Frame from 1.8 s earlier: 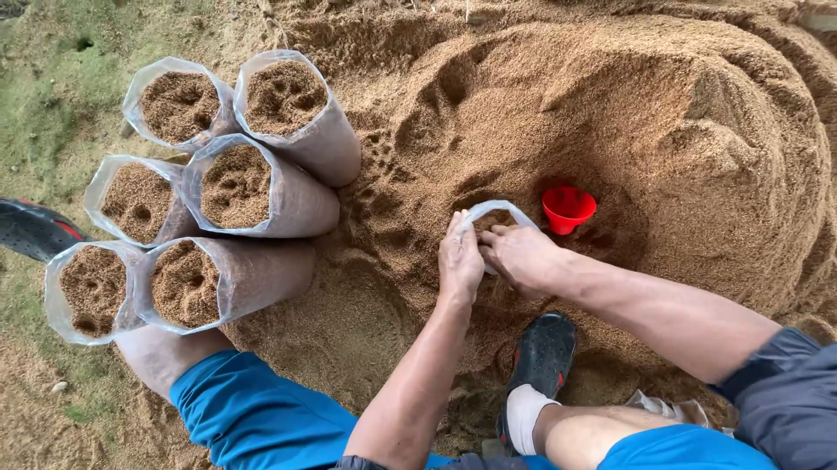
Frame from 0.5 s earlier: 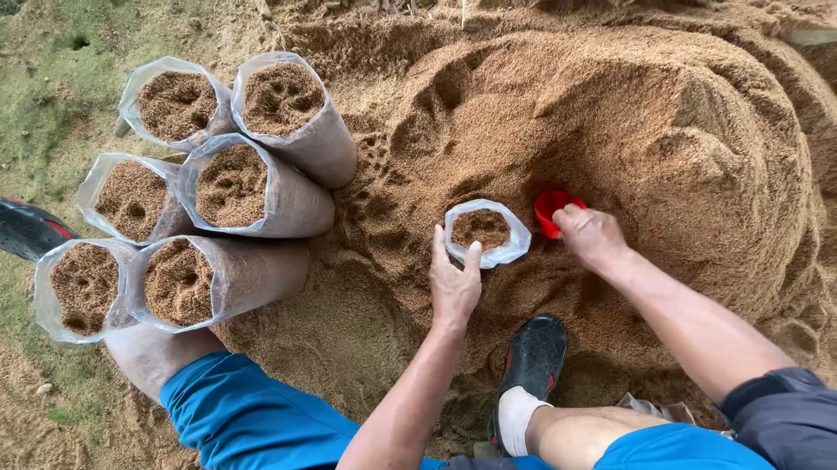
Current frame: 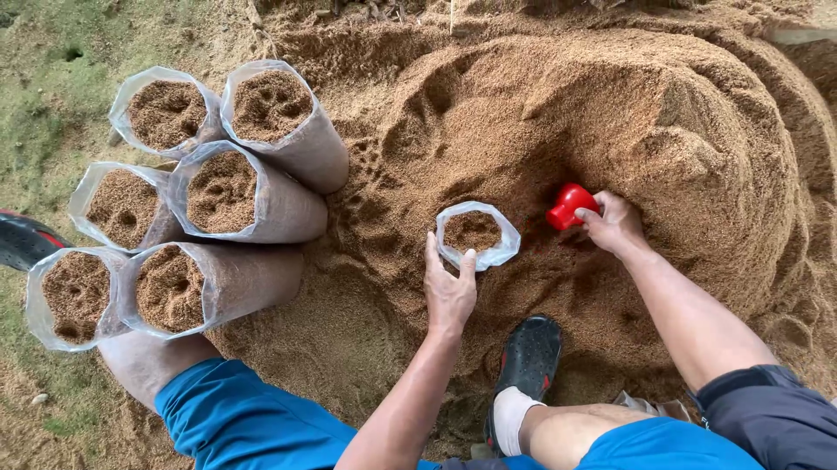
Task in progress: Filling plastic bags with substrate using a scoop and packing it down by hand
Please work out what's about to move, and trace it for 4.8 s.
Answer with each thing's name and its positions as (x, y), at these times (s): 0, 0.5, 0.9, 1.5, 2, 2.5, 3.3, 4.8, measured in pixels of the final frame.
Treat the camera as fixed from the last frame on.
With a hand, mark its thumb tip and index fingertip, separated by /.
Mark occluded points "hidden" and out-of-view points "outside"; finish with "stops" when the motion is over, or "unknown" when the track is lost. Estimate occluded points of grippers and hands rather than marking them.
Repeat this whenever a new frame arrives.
red plastic funnel scoop: (572, 206) (581, 209) (570, 215) (482, 279) (547, 229) (535, 250) stops
clear plastic bag of substrate: (476, 235) (476, 234) (477, 235) (477, 226) (473, 233) (480, 234) (485, 231) (494, 231)
left hand: (471, 252)/(431, 236) (465, 251)/(427, 237) (453, 253)/(436, 236) (455, 255)/(456, 254) (451, 260)/(424, 234) (449, 231)/(447, 219) (454, 233)/(455, 207) (465, 230)/(452, 209)
right hand: (582, 216)/(591, 209) (588, 226)/(593, 225) (574, 239)/(586, 236) (509, 279)/(511, 269) (581, 216)/(568, 217) (498, 275)/(511, 236) (480, 272)/(483, 257) (507, 255)/(494, 250)

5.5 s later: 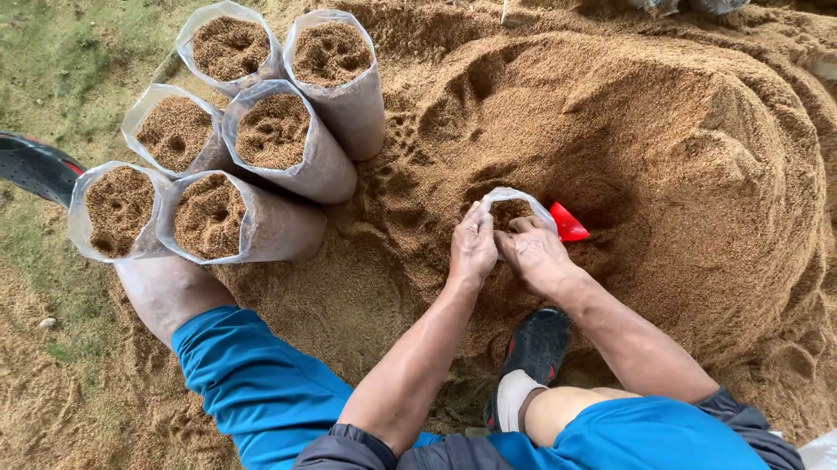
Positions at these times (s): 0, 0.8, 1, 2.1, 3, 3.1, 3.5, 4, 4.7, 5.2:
red plastic funnel scoop: (568, 223) (568, 223) (568, 223) (568, 223) (568, 223) (568, 223) (568, 223) (570, 232) (650, 316) (616, 225)
left hand: (484, 220)/(490, 204) (488, 220)/(494, 205) (484, 215)/(489, 199) (474, 211)/(479, 202) (493, 223)/(462, 211) (489, 220)/(472, 210) (485, 215)/(476, 203) (502, 225)/(479, 210) (503, 238)/(482, 210) (496, 231)/(481, 216)
right hand: (515, 249)/(505, 241) (513, 245)/(500, 214) (512, 255)/(503, 228) (523, 240)/(512, 225) (528, 237)/(519, 230) (531, 240)/(523, 237) (498, 242)/(491, 230) (572, 255)/(581, 242) (654, 320)/(664, 324) (611, 240)/(613, 240)

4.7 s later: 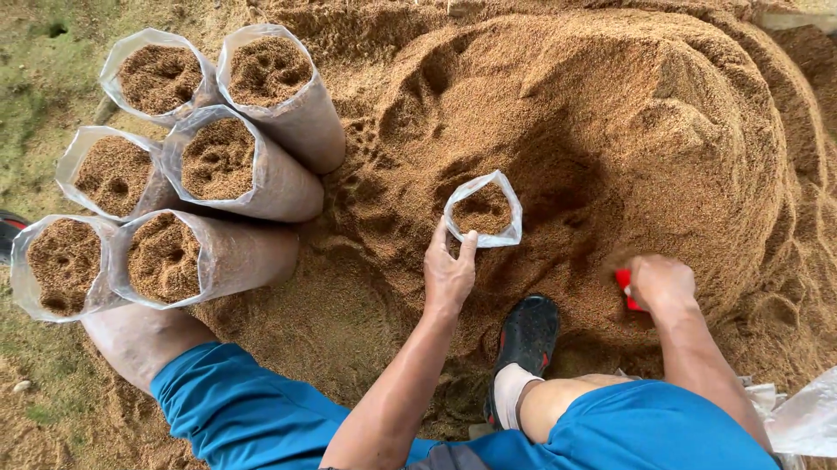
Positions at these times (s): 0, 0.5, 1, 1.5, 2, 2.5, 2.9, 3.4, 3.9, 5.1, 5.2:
red plastic funnel scoop: (629, 289) (583, 203) (559, 206) (499, 217) (562, 200) (556, 216) stops
clear plastic bag of substrate: (484, 210) (482, 207) (484, 211) (470, 206) (483, 212) (494, 212) (495, 199) (497, 199) (500, 213) (494, 220) (495, 210)
left hand: (474, 237)/(449, 211) (466, 230)/(449, 217) (459, 228)/(450, 229) (456, 225)/(448, 230) (459, 228)/(450, 220) (465, 231)/(478, 203) (470, 230)/(479, 189) (466, 228)/(476, 191) (462, 213)/(470, 216) (456, 219)/(456, 219) (465, 225)/(458, 224)
right hand: (633, 290)/(644, 293) (582, 218)/(584, 218) (549, 234)/(568, 230) (528, 225)/(513, 228) (579, 203)/(582, 202) (503, 240)/(497, 233) (488, 221)/(481, 213) (493, 225)/(475, 215) (498, 241)/(492, 237) (502, 238)/(497, 236) (506, 238)/(486, 228)

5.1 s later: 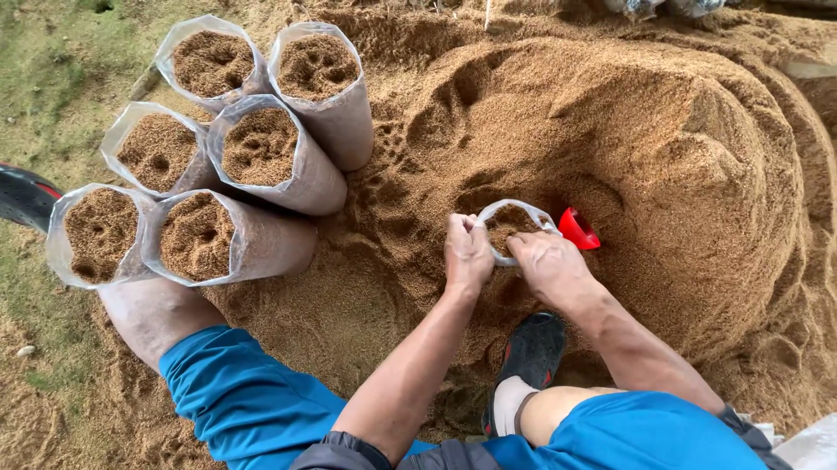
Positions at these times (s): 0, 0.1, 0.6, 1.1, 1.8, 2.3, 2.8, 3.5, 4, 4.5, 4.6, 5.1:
red plastic funnel scoop: (577, 231) (577, 231) (577, 231) (564, 225) (566, 205) (572, 210) (509, 228) (561, 224) stops
clear plastic bag of substrate: (514, 230) (516, 220) (505, 221) (508, 227) (509, 233) (505, 230) (491, 230) (500, 230) (505, 226) (506, 223) (509, 225) (504, 220)
left hand: (476, 225)/(476, 225) (485, 232)/(477, 230) (480, 243)/(466, 234) (487, 242)/(459, 230) (485, 256)/(474, 246) (483, 249)/(485, 229) (482, 249)/(479, 221) (474, 233)/(453, 232) (477, 236)/(477, 249) (470, 232)/(474, 246) (475, 233)/(477, 248) (481, 241)/(469, 254)
right hand: (520, 249)/(514, 246) (524, 249)/(505, 237) (511, 245)/(505, 237) (560, 238)/(582, 222) (572, 211)/(576, 206) (582, 233)/(594, 226) (539, 216)/(531, 224) (562, 215)/(578, 212) (506, 245)/(507, 226) (495, 256)/(494, 239) (496, 252)/(491, 232) (492, 257)/(497, 243)

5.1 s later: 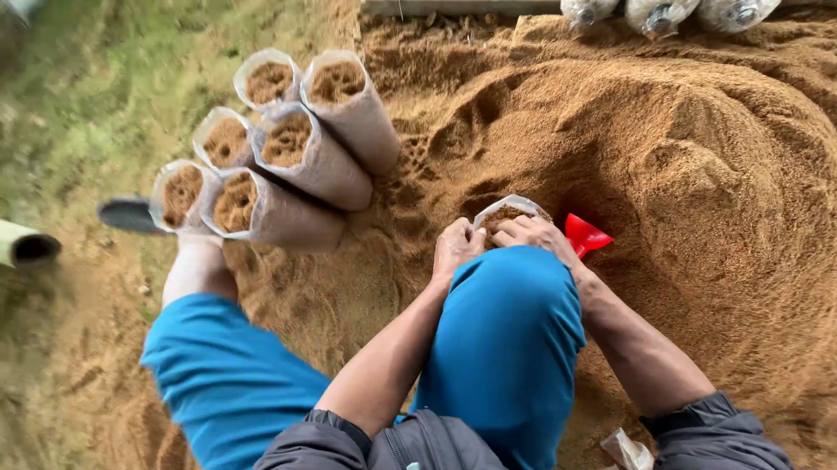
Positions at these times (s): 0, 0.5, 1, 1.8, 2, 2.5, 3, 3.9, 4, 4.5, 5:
clear plastic bag of substrate: (507, 219) (502, 220) (504, 217) (497, 206) (498, 210) (502, 206) (504, 210) (511, 221) (515, 216) (515, 225) (512, 233)
left hand: (482, 235)/(472, 247) (474, 227)/(470, 239) (477, 202)/(478, 212) (470, 200)/(473, 206) (476, 196)/(476, 201) (487, 207)/(477, 205) (483, 204)/(483, 200) (483, 212)/(491, 212) (488, 210)/(495, 212) (485, 223)/(493, 217) (490, 226)/(501, 222)
right hand: (499, 254)/(504, 242) (498, 252)/(500, 239) (499, 243)/(503, 237) (487, 243)/(482, 226) (492, 249)/(496, 228) (503, 234)/(499, 230) (488, 238)/(486, 227) (519, 232)/(520, 227) (509, 240)/(510, 238) (502, 246)/(502, 246) (508, 252)/(508, 243)

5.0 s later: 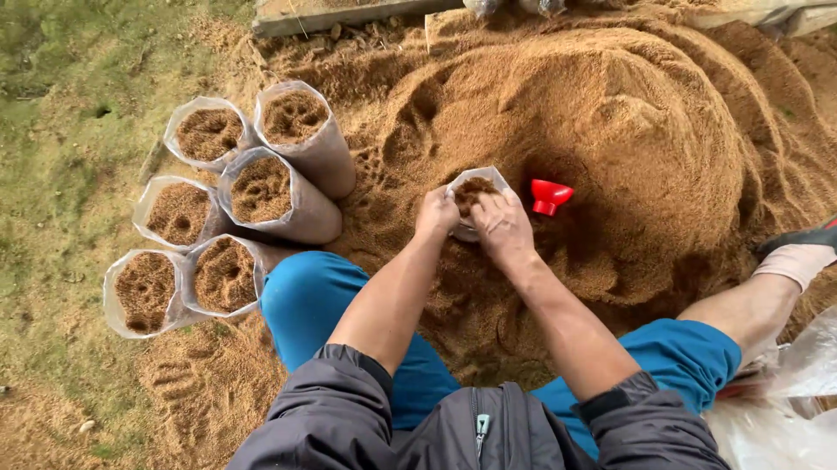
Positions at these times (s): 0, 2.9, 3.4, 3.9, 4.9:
red plastic funnel scoop: (549, 196) (700, 270) (649, 207) (559, 211) (546, 208)
left hand: (454, 197)/(460, 191) (475, 193)/(452, 195) (478, 194)/(451, 197) (473, 197)/(449, 195) (462, 204)/(451, 196)
right hand: (479, 217)/(475, 209) (668, 258)/(677, 262) (633, 206)/(634, 206) (568, 216)/(567, 217) (542, 220)/(546, 221)

